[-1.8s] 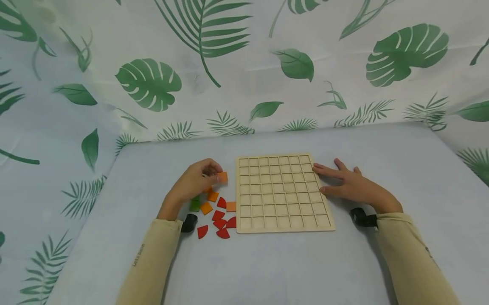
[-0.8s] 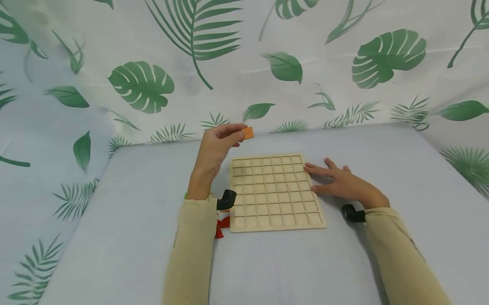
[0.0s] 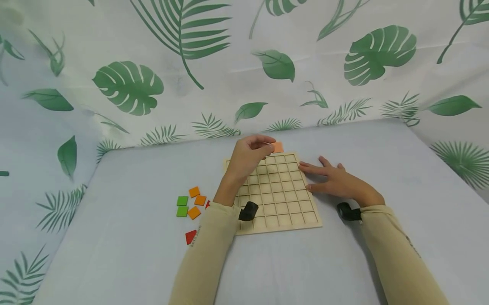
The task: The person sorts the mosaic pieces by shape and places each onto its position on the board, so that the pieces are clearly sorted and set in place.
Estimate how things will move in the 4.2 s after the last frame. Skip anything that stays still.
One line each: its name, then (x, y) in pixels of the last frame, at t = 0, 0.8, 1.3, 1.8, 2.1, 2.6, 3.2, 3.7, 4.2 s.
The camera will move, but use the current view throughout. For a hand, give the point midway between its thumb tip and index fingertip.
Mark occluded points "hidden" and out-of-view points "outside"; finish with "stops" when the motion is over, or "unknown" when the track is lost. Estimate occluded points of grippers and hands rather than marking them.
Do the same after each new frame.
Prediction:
peach square tile: (277, 147) (292, 155) (295, 165) (297, 171) (297, 173) stops
left hand: (283, 145) (297, 152) (300, 162) (302, 167) (302, 169) (303, 169) (303, 171) (303, 169) (304, 156)

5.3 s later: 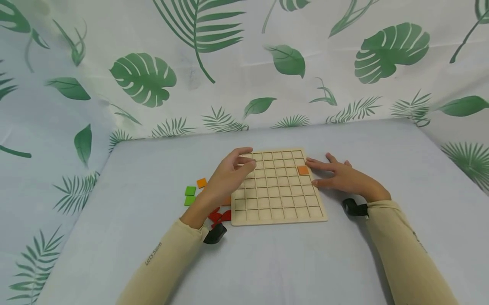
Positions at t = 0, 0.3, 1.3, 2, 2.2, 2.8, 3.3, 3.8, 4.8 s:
peach square tile: (227, 201) (227, 201) (227, 201) (227, 201) (226, 200) (224, 191) (221, 180) (224, 176) (237, 151)
left hand: (263, 155) (251, 160) (236, 184) (235, 200) (234, 200) (233, 192) (231, 180) (233, 176) (244, 151)

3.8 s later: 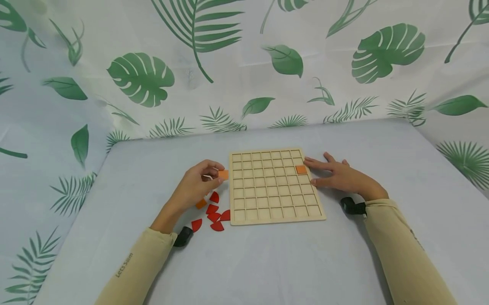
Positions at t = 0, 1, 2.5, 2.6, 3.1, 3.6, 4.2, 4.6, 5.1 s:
peach square tile: (223, 175) (236, 151) (269, 137) (272, 139) (282, 146) (288, 153) (290, 165) stops
left hand: (232, 175) (243, 150) (276, 137) (279, 139) (289, 145) (296, 152) (298, 164) stops

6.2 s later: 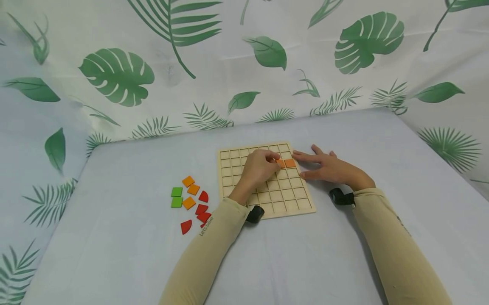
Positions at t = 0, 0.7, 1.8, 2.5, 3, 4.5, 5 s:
left hand: (288, 162) (286, 163) (285, 121) (232, 123) (210, 141) (195, 176) (193, 171)

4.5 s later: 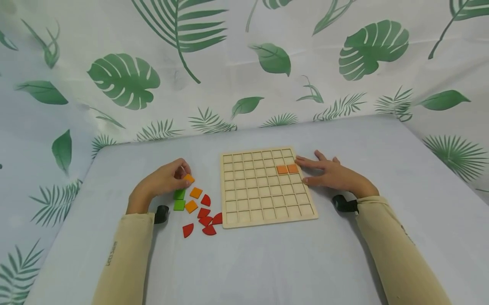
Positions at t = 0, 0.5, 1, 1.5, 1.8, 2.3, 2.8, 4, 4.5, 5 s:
orange square tile: (189, 179) (190, 178) (199, 162) (206, 152) (215, 147) (227, 139) (244, 143) (270, 163) (270, 169) (271, 170)
left hand: (198, 179) (196, 174) (204, 159) (210, 149) (218, 143) (229, 137) (247, 142) (273, 161) (275, 165) (276, 165)

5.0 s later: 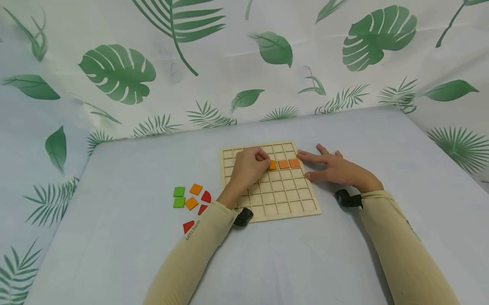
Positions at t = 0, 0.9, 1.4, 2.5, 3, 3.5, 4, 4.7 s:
orange square tile: (196, 189) (196, 189) (196, 189) (196, 189) (196, 189) (196, 189) (192, 185) (190, 180)
left hand: (277, 161) (277, 160) (276, 156) (246, 149) (216, 166) (208, 186) (202, 185) (199, 179)

